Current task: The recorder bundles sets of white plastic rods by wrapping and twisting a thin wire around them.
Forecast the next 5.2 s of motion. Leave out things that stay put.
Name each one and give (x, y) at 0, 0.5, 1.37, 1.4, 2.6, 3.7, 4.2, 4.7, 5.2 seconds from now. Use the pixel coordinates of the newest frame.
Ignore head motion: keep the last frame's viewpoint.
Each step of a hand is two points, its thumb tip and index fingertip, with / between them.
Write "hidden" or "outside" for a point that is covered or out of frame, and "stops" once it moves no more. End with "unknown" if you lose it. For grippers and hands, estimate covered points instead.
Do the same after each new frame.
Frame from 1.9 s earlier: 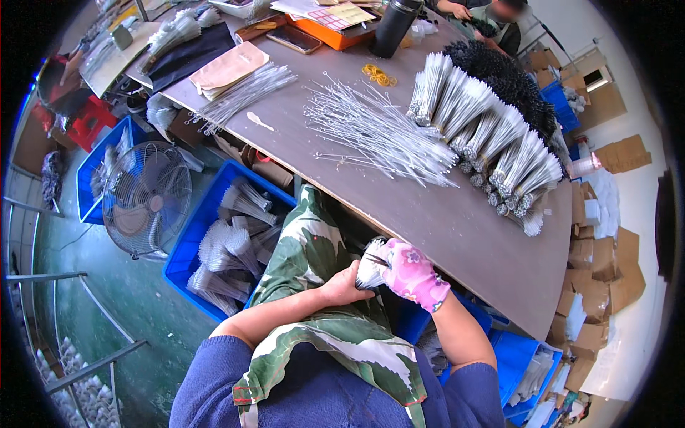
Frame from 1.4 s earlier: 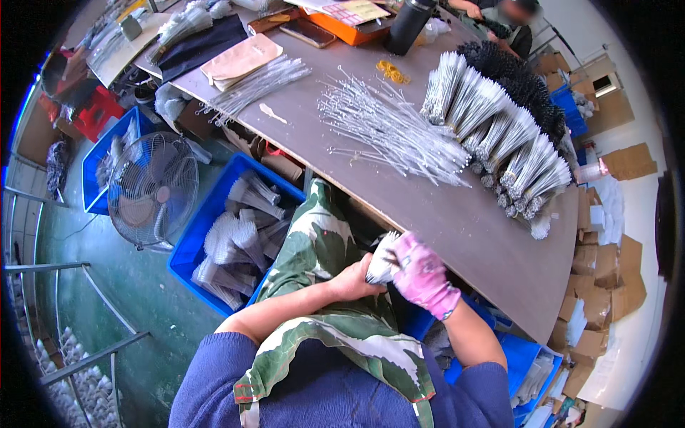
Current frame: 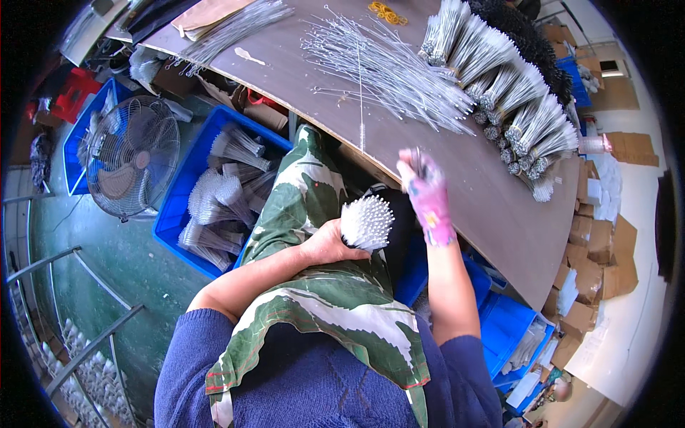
bundle of white wire brushes: (366, 224) (357, 226) (363, 236) (362, 236) (363, 241) (366, 227) (364, 227) (372, 226) (370, 234)
small snips with teal handle: hidden hidden hidden hidden (411, 236) (416, 225) (407, 226) (421, 235) (449, 235)
single thin wire brush: (361, 98) (368, 98) (384, 116) stops
left hand: (368, 256)/(371, 231) (351, 252)/(365, 232) (351, 258)/(367, 242) (351, 258)/(367, 241) (355, 259)/(372, 245) (353, 248)/(364, 232) (352, 248)/(365, 233) (357, 250)/(371, 236) (354, 254)/(367, 239)
right hand: (397, 162)/(395, 156) (389, 114)/(406, 112) (405, 239)/(401, 242) (405, 238)/(400, 243) (404, 242)/(402, 247) (404, 228)/(403, 218) (399, 236)/(396, 216) (413, 226)/(418, 221) (430, 231)/(438, 222)

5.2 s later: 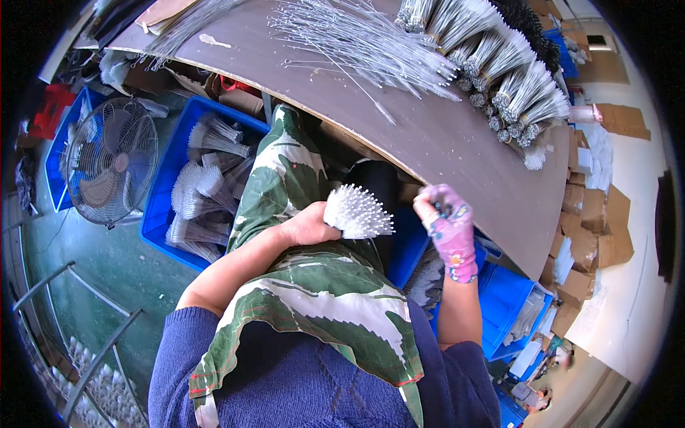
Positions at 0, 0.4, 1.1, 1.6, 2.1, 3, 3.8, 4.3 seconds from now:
bundle of white wire brushes: (356, 212) (350, 211) (348, 209) (365, 208) (358, 182) (372, 175) stops
small snips with teal handle: (440, 208) (401, 220) (393, 216) (411, 219) (430, 223) (420, 211) (429, 215) (391, 205)
single thin wire brush: hidden hidden hidden (437, 210) (379, 214) (416, 210) (426, 211) (407, 167)
left hand: (342, 234)/(354, 217) (344, 233)/(356, 216) (340, 231)/(353, 215) (349, 229)/(363, 212) (339, 203)/(338, 182) (405, 202)/(415, 204) (415, 206)/(421, 205) (414, 104)/(420, 84)
right hand: (419, 205)/(427, 195) (390, 226)/(391, 216) (382, 221)/(386, 206) (502, 200)/(501, 199) (434, 186)/(434, 191) (426, 209)/(418, 192) (439, 202)/(417, 201) (385, 198)/(378, 199)

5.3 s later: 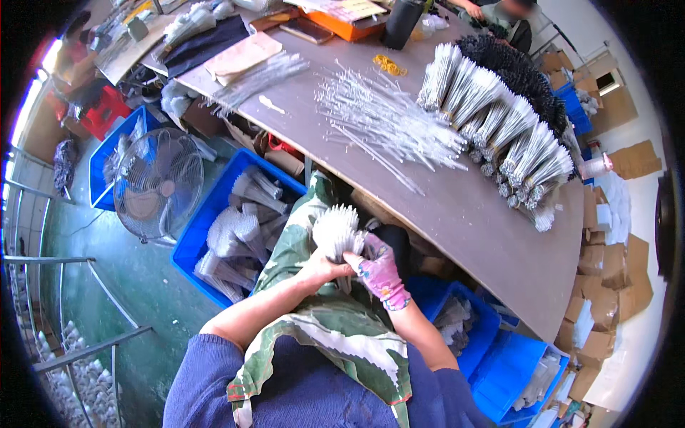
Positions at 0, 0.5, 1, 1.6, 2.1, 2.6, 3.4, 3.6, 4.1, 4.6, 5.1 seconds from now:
bundle of white wire brushes: (337, 233) (368, 257) (369, 259) (371, 263) (371, 262) (368, 253) (364, 243) (362, 240) (367, 244) (375, 243) (375, 240)
small snips with teal handle: (405, 275) (405, 281) (416, 274) hidden hidden (407, 271) (463, 192) (421, 224) (402, 248) (463, 230) (505, 215)
single thin wire brush: hidden hidden hidden (399, 277) (402, 279) (419, 222) (436, 149) hidden hidden hidden hidden
single thin wire brush: hidden hidden hidden hidden hidden hidden hidden hidden hidden (428, 233) (487, 206)
left hand: (356, 270)/(355, 244) (376, 288)/(376, 262) (372, 288)/(375, 267) (371, 294)/(376, 275) (373, 294)/(376, 269) (374, 288)/(373, 259) unknown
right hand: (347, 255)/(349, 241) (397, 281)/(398, 269) (420, 262)/(406, 278) (406, 272)/(416, 283) (408, 275)/(422, 292) (395, 277)/(399, 262) (475, 156)/(471, 160) (408, 220)/(409, 218) (401, 240)/(402, 234) (456, 197)/(461, 190) (526, 187)/(520, 198)

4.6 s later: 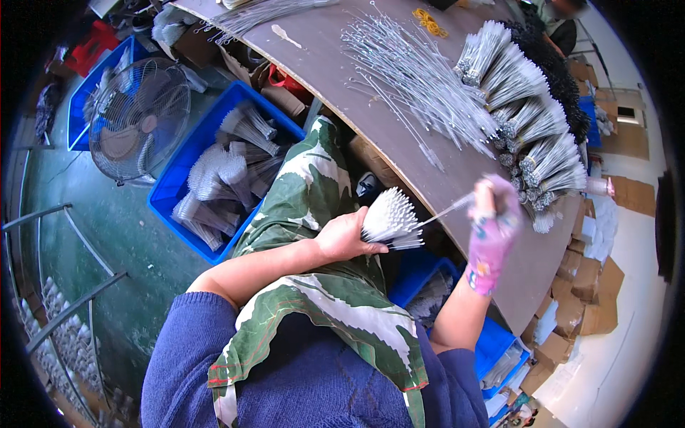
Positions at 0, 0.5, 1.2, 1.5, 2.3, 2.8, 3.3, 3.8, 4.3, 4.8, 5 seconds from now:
bundle of white wire brushes: (390, 219) (388, 215) (383, 218) (384, 221) (384, 224) (384, 226) (390, 225) (397, 224) (400, 212) (373, 190) (375, 194)
small snips with teal handle: (478, 221) (517, 214) (493, 190) (482, 197) (450, 217) (441, 212) (445, 257) (462, 264) (482, 272) (505, 281) (449, 254)
single thin wire brush: (441, 214) (497, 196) (490, 140) (447, 122) stops
single thin wire brush: hidden hidden hidden hidden hidden hidden (414, 254) (434, 247) (459, 238) (465, 253) (423, 232)
right hand: (488, 192)/(495, 187) (544, 195)/(536, 203) (516, 146)/(501, 144) (449, 142)/(442, 146) (427, 215)/(431, 209) (421, 205)/(420, 200) (429, 254)/(433, 250) (420, 249)/(426, 244) (509, 245)/(515, 239) (550, 269)/(547, 261) (481, 225)/(485, 219)

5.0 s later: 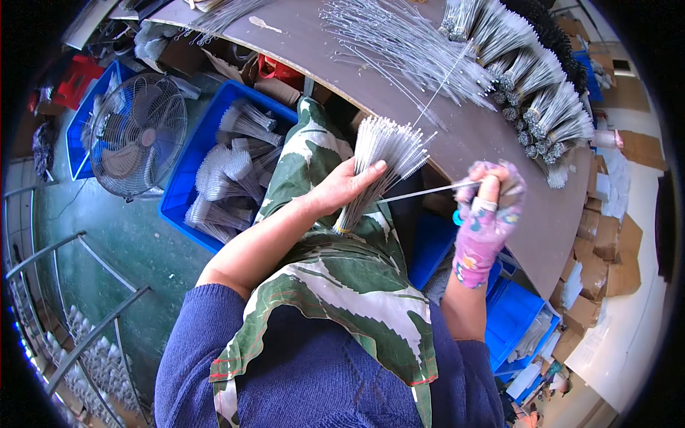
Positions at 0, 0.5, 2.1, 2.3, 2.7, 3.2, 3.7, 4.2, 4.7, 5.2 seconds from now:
bundle of white wire brushes: (381, 163) (372, 167) (349, 143) (362, 143) (365, 160) (366, 162) (389, 165) (381, 166) (375, 160) (504, 95)
small snips with teal handle: (464, 210) hidden (535, 195) (408, 216) hidden hidden hidden hidden hidden hidden
single thin wire brush: (433, 190) (392, 175) hidden hidden hidden hidden hidden hidden hidden hidden
single thin wire brush: hidden hidden (575, 148) (448, 156) (394, 143) (378, 145) hidden hidden hidden hidden
left hand: (383, 164)/(387, 169) (382, 191)/(382, 170) (368, 161)/(368, 153) (369, 143)/(377, 150) (366, 159)/(373, 155) (378, 170)/(376, 162) (397, 186)/(398, 175) (400, 188)/(394, 171) (395, 184)/(389, 171) (492, 141)/(490, 102)
right hand: (493, 175)/(496, 169) (409, 172)/(411, 165) (540, 154)/(539, 152) (410, 176)/(412, 173) (368, 198)/(373, 192) (364, 215)/(366, 207) (422, 108)/(421, 106) (406, 134)/(408, 128) (400, 123)/(401, 120) (543, 37)/(528, 36)

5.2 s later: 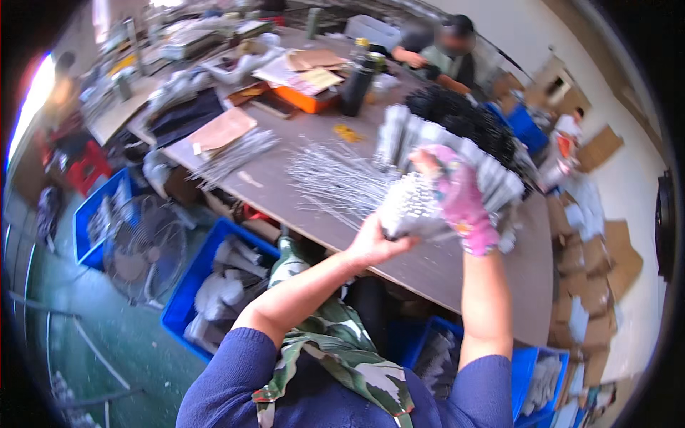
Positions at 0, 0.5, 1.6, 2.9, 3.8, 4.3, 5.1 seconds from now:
bundle of white wire brushes: (410, 209) (405, 224) (393, 238) (352, 312) stops
left hand: (414, 243)/(410, 215) (418, 247)/(413, 222) (404, 272)/(400, 236) (355, 334)/(356, 314) (356, 333)/(360, 305) (357, 330)/(356, 313) (359, 334)/(355, 316)
right hand: (416, 158)/(416, 158) (402, 175)/(414, 170) (422, 212)/(402, 215) (385, 300)/(380, 291) (371, 303)/(364, 294) (444, 205)/(448, 203) (363, 297)/(360, 290)

